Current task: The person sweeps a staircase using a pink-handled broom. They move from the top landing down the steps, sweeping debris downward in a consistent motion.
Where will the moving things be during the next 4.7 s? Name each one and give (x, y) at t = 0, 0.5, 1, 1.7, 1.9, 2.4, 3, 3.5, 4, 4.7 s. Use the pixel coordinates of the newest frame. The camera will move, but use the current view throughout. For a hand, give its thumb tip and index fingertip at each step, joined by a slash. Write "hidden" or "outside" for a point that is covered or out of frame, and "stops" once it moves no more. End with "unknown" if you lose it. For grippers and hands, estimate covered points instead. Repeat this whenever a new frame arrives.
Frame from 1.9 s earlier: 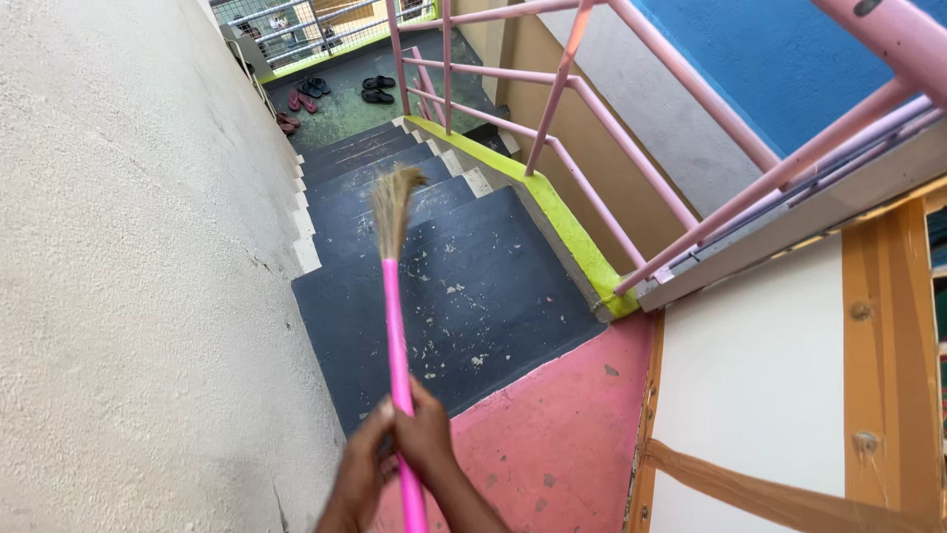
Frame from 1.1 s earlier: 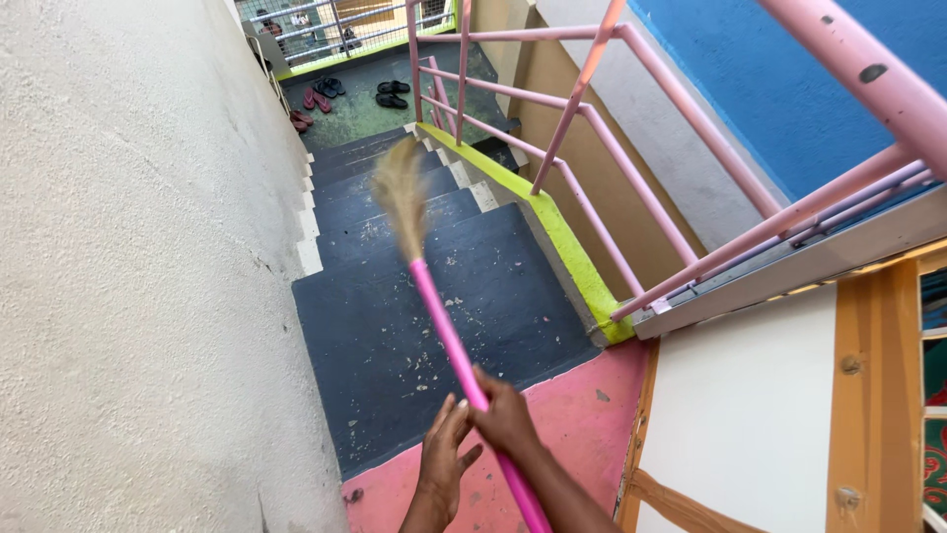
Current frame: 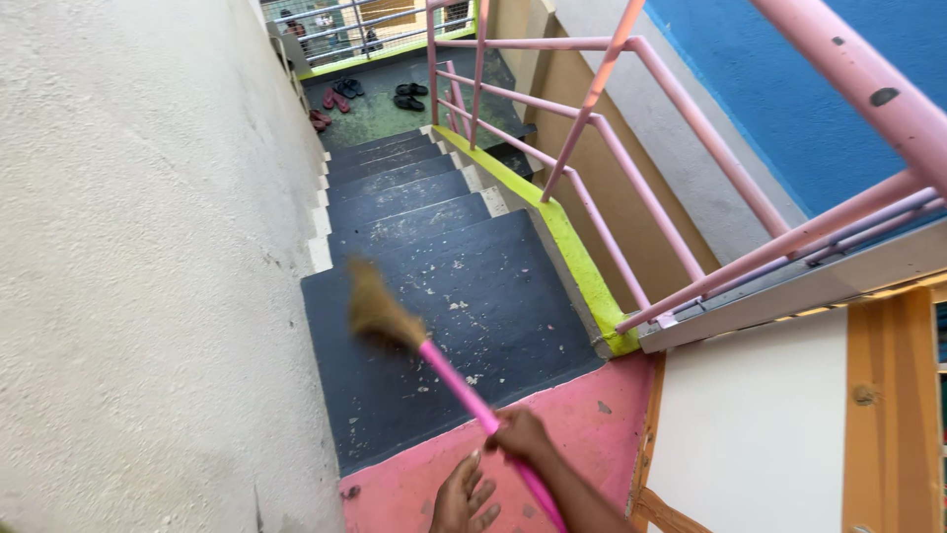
pink-handled grass broom: (457, 386) (432, 369) (509, 328) (386, 417) (456, 371) (496, 387) (491, 349) (452, 331) (417, 392) (438, 372)
left hand: (469, 456)/(474, 455) (465, 408)/(471, 416) (467, 418)/(463, 420) (412, 439)/(403, 428) (465, 407)/(470, 403) (479, 436)/(483, 440) (445, 419)/(453, 399) (414, 398)/(444, 398) (381, 439)/(389, 450) (419, 466)/(427, 465)
right hand: (489, 446)/(489, 416) (472, 460)/(464, 422) (502, 377)/(510, 346) (427, 503)/(415, 467) (467, 438)/(461, 413) (461, 449)/(463, 429) (461, 428)/(462, 413) (438, 421)/(436, 399) (394, 438)/(389, 434) (461, 448)/(463, 407)

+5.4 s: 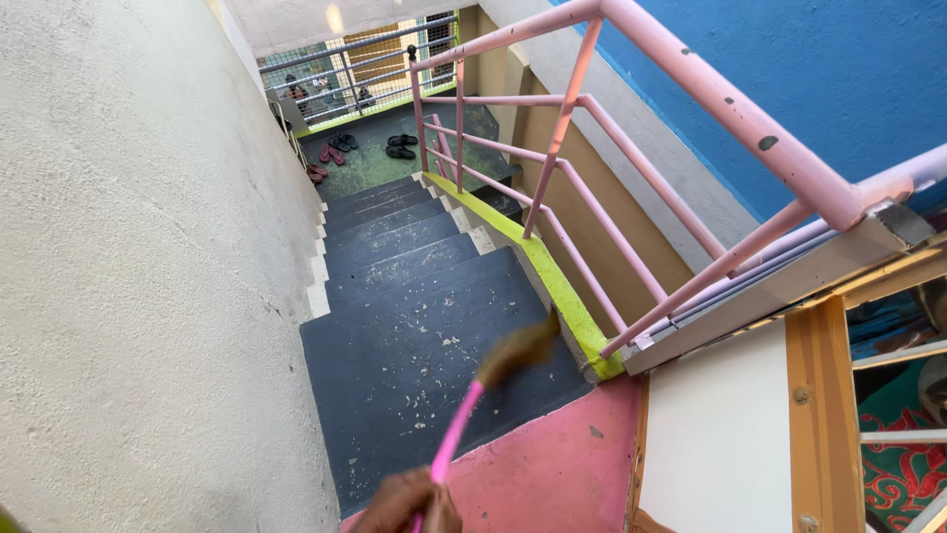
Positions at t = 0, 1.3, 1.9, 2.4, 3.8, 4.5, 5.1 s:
pink-handled grass broom: (456, 428) (420, 343) (445, 250) (486, 57) outside outside outside
left hand: (430, 475)/(431, 469) (417, 400)/(423, 365) (423, 280)/(423, 242) (473, 113)/(488, 94) outside outside outside
right hand: (436, 467)/(440, 448) (430, 393)/(424, 382) (449, 240)/(434, 253) (538, 5)/(479, 69) outside outside outside

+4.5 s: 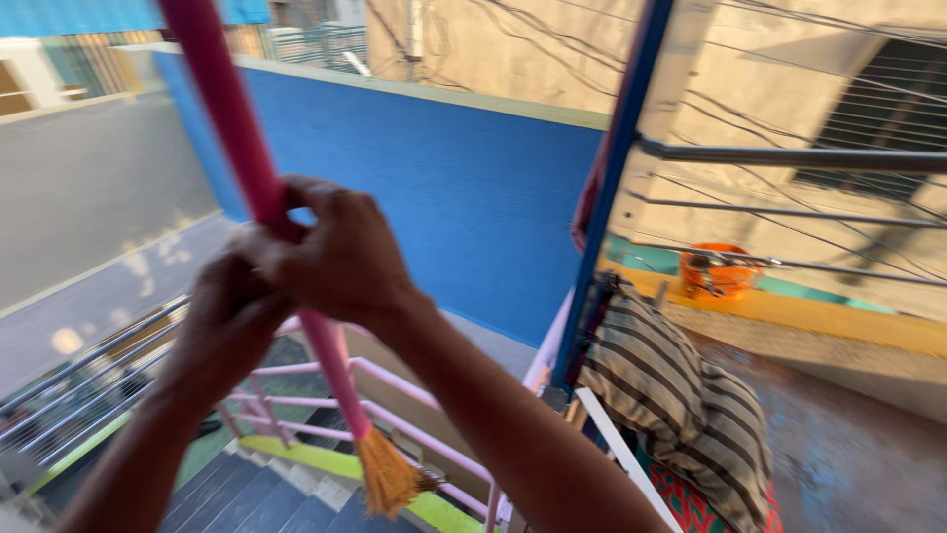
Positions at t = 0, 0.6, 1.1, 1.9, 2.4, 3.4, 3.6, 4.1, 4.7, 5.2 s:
pink-handled grass broom: (317, 318) (324, 286) (300, 240) (238, 194) (196, 170) (220, 163) (224, 164) (235, 173) (203, 179) (192, 183)
left hand: (303, 283)/(301, 262) (332, 257)/(340, 241) (316, 215)/(323, 202) (249, 170)/(258, 158) (218, 126)/(229, 128) (248, 127)/(257, 119) (256, 134)/(266, 127) (250, 155)/(260, 142) (221, 167)/(230, 149) (224, 145)/(233, 149)
right hand: (251, 231)/(267, 220) (290, 208)/(308, 203) (269, 158)/(288, 162) (202, 122)/(226, 127) (162, 97)/(188, 82) (215, 107)/(234, 88) (224, 115)/(234, 94) (253, 190)/(261, 183) (225, 224)/(243, 216) (191, 108)/(217, 106)

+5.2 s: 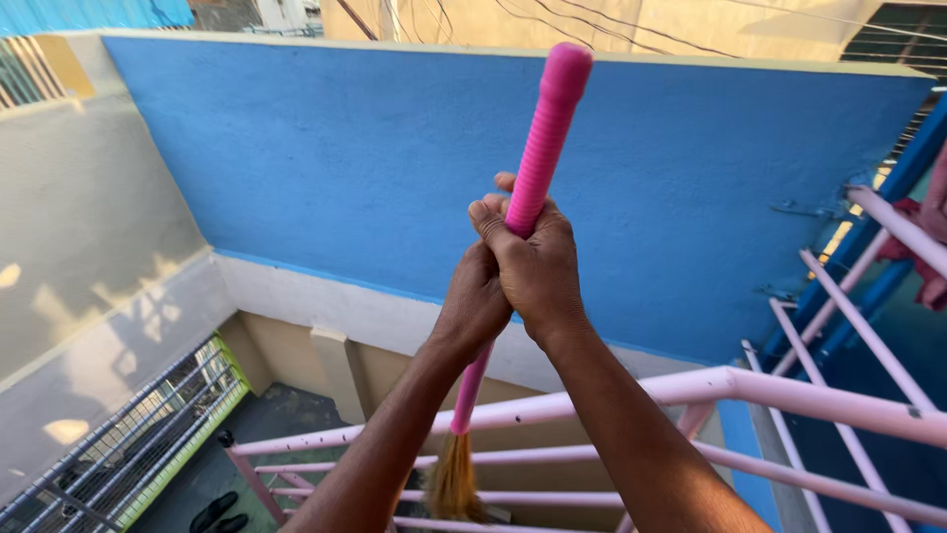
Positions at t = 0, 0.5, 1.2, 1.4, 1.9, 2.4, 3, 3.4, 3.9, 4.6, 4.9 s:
pink-handled grass broom: (481, 355) (470, 335) (510, 335) (503, 328) (470, 324) (412, 353) (406, 366) (407, 397) (451, 310) (553, 335) (556, 408)
left hand: (523, 263)/(527, 264) (492, 261)/(495, 267) (528, 248)/(531, 251) (517, 258)/(523, 256) (491, 251)/(493, 214) (443, 305)/(442, 270) (421, 312)/(431, 299) (429, 378)/(451, 341) (517, 429)/(526, 423) (572, 452)/(589, 428) (593, 446)/(603, 422)
right hand: (479, 207)/(496, 188) (434, 225)/(454, 217) (470, 200)/(482, 185) (460, 207)/(476, 189) (422, 188)/(440, 178) (323, 212)/(359, 178) (346, 271)/(384, 212) (352, 285)/(382, 232) (394, 307)/(416, 279) (506, 321)/(542, 302) (542, 324)/(579, 320)

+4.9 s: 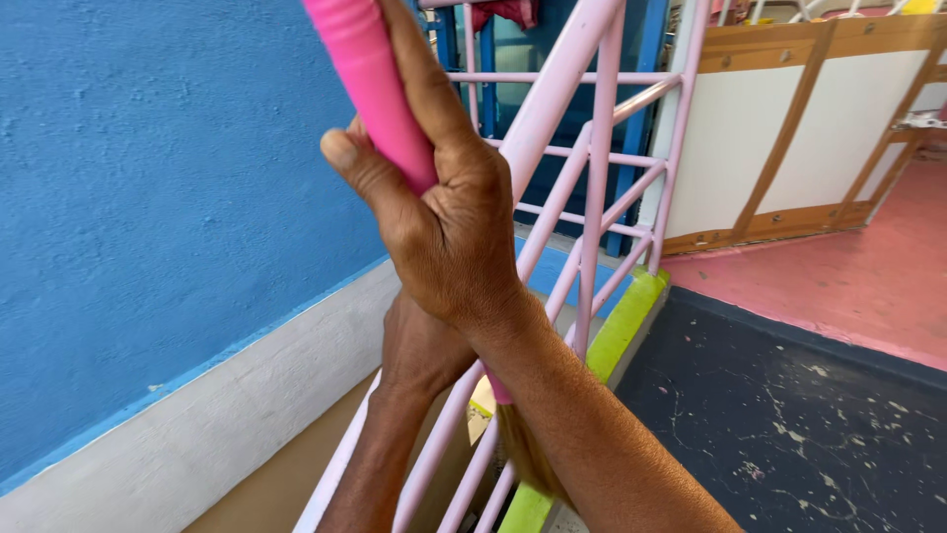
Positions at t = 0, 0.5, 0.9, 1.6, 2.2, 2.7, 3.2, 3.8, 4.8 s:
pink-handled grass broom: (459, 296) (470, 330) (484, 360) (835, 477) outside outside outside outside outside
left hand: (510, 305)/(478, 288) (504, 262)/(480, 233) (514, 267)/(467, 207) (814, 383)/(786, 347) outside outside outside outside outside
right hand: (333, 151)/(400, 29) (363, 122)/(432, 29) (372, 158)/(417, 110) (608, 327)/(743, 158) outside outside outside outside outside

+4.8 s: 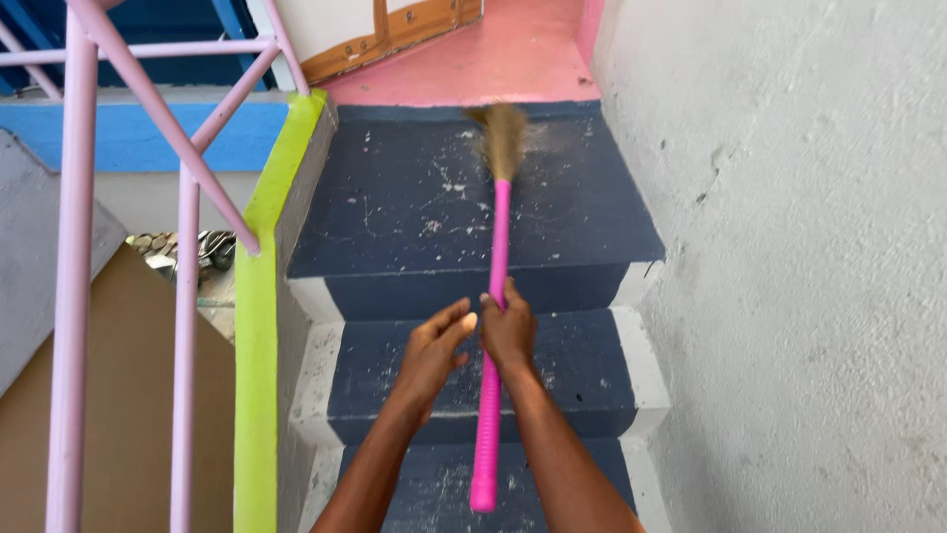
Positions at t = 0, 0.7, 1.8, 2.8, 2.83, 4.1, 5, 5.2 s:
pink-handled grass broom: (499, 252) (478, 221) (550, 187) (563, 290) (553, 287) (454, 315) (427, 340) (487, 285)
left hand: (471, 320)/(464, 303) (488, 263)/(502, 265) (453, 187)/(465, 204) (569, 378)/(558, 326) (564, 375)/(551, 323) (516, 399)/(506, 380) (495, 362)/(483, 351) (529, 343)/(514, 313)
right hand: (484, 295)/(500, 272) (486, 334)/(493, 303) (502, 222)/(497, 231) (552, 428)/(549, 399) (553, 431)/(549, 399) (534, 477)/(535, 451) (515, 461)/(507, 420) (555, 429)/(548, 395)

